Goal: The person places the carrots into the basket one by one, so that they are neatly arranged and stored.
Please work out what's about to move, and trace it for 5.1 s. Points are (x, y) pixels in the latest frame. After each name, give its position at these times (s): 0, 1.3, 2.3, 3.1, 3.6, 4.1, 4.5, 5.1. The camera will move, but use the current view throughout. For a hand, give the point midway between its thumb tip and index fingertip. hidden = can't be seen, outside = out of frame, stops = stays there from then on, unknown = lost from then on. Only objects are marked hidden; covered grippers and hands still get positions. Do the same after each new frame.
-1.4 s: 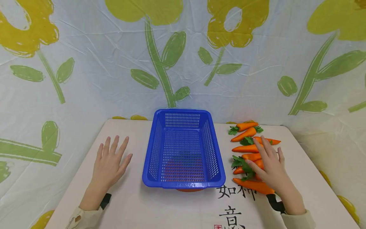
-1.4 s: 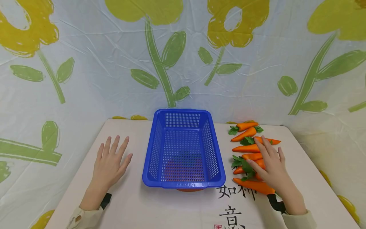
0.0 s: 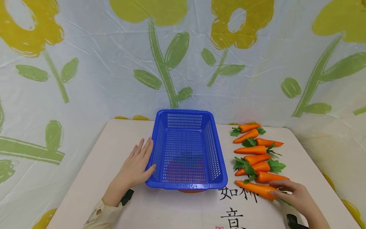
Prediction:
orange toy carrot with dark leaves: (259, 190) (262, 192) (263, 171) (257, 148) (245, 131) (228, 118) (212, 113) (193, 112)
right hand: (270, 189) (271, 193) (275, 174) (268, 151) (256, 133) (238, 120) (222, 113) (202, 112)

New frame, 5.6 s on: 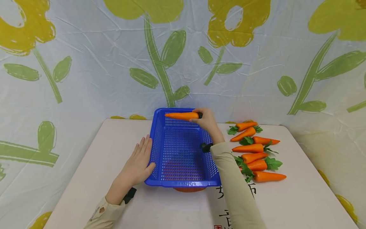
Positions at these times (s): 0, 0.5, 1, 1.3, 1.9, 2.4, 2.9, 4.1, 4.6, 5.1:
orange toy carrot with dark leaves: (184, 116) (183, 125) (181, 128) stops
right hand: (192, 116) (191, 125) (188, 128) (188, 128) (191, 126) (191, 126) (189, 116) (218, 122) (251, 133) (275, 148)

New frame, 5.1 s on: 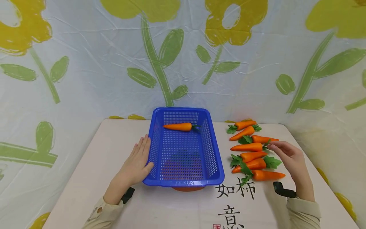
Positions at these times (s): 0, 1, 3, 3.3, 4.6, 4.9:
orange toy carrot with green leaves: (266, 176) (266, 176) (268, 174) (268, 172) (263, 152) (260, 147)
right hand: (273, 147) (280, 169) (280, 177) (281, 177) (276, 159) (274, 154)

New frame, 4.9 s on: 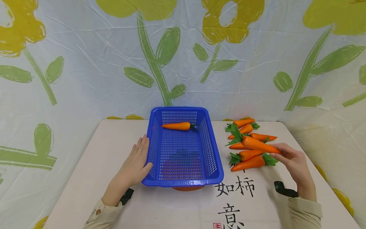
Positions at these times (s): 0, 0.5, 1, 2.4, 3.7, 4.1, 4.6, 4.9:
orange toy carrot with green leaves: (259, 145) (252, 133) (238, 120) (184, 105) (177, 128) (177, 130) stops
right hand: (273, 151) (267, 139) (255, 125) (199, 107) (188, 127) (187, 128) (190, 130) (190, 130)

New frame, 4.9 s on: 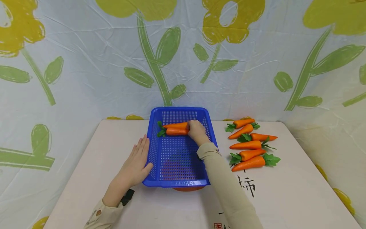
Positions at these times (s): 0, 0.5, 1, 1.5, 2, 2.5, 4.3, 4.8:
right hand: (190, 131) (190, 128) (190, 119) (196, 115) (214, 115) (244, 121) (261, 160) (261, 162)

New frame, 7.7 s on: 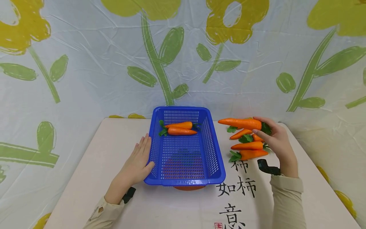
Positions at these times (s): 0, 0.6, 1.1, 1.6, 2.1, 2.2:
orange toy carrot with green leaves: (242, 123) (225, 112) (208, 106) (191, 105) (185, 114) (183, 116)
right hand: (256, 125) (238, 111) (221, 105) (202, 104) (194, 112) (193, 114)

